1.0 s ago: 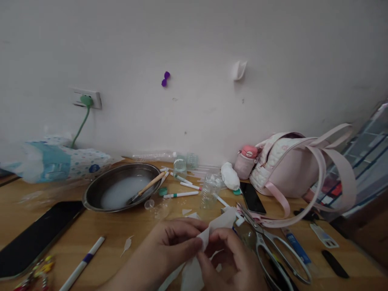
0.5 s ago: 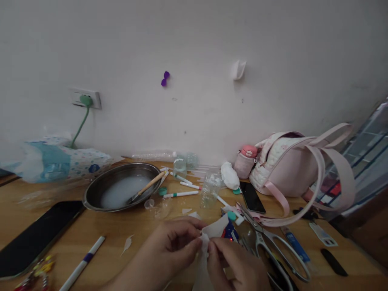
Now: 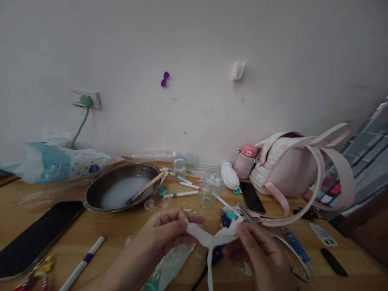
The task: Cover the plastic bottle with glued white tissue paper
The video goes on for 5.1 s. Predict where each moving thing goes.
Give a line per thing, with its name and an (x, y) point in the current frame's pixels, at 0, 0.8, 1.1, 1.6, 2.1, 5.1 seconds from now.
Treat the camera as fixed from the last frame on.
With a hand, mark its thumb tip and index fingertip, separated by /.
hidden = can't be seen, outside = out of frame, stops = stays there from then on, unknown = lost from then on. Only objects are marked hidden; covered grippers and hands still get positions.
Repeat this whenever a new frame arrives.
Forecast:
white tissue sheet: (211, 241) (201, 253) (203, 239) (218, 244) (191, 224) (230, 209)
left hand: (193, 220)/(188, 229) (199, 224)/(204, 229) (188, 204)/(198, 206) (196, 260)/(200, 233) (219, 265)/(220, 232) unknown
right hand: (238, 225)/(232, 234) (219, 236)/(216, 250) (232, 221)/(226, 227) (217, 209)/(201, 221) (205, 210)/(208, 207) (188, 165)/(192, 173)

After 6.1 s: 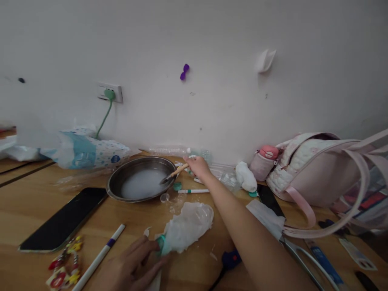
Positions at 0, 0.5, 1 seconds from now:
wooden-handled brush: (175, 173) (183, 168) (183, 160)
torn white tissue piece: (155, 282) (146, 274) (143, 274)
left hand: (164, 259)/(162, 254) (162, 238)/(157, 253) (156, 234)/(154, 245)
right hand: (183, 159)/(185, 165) (185, 156)/(188, 164) (190, 148)/(192, 156)

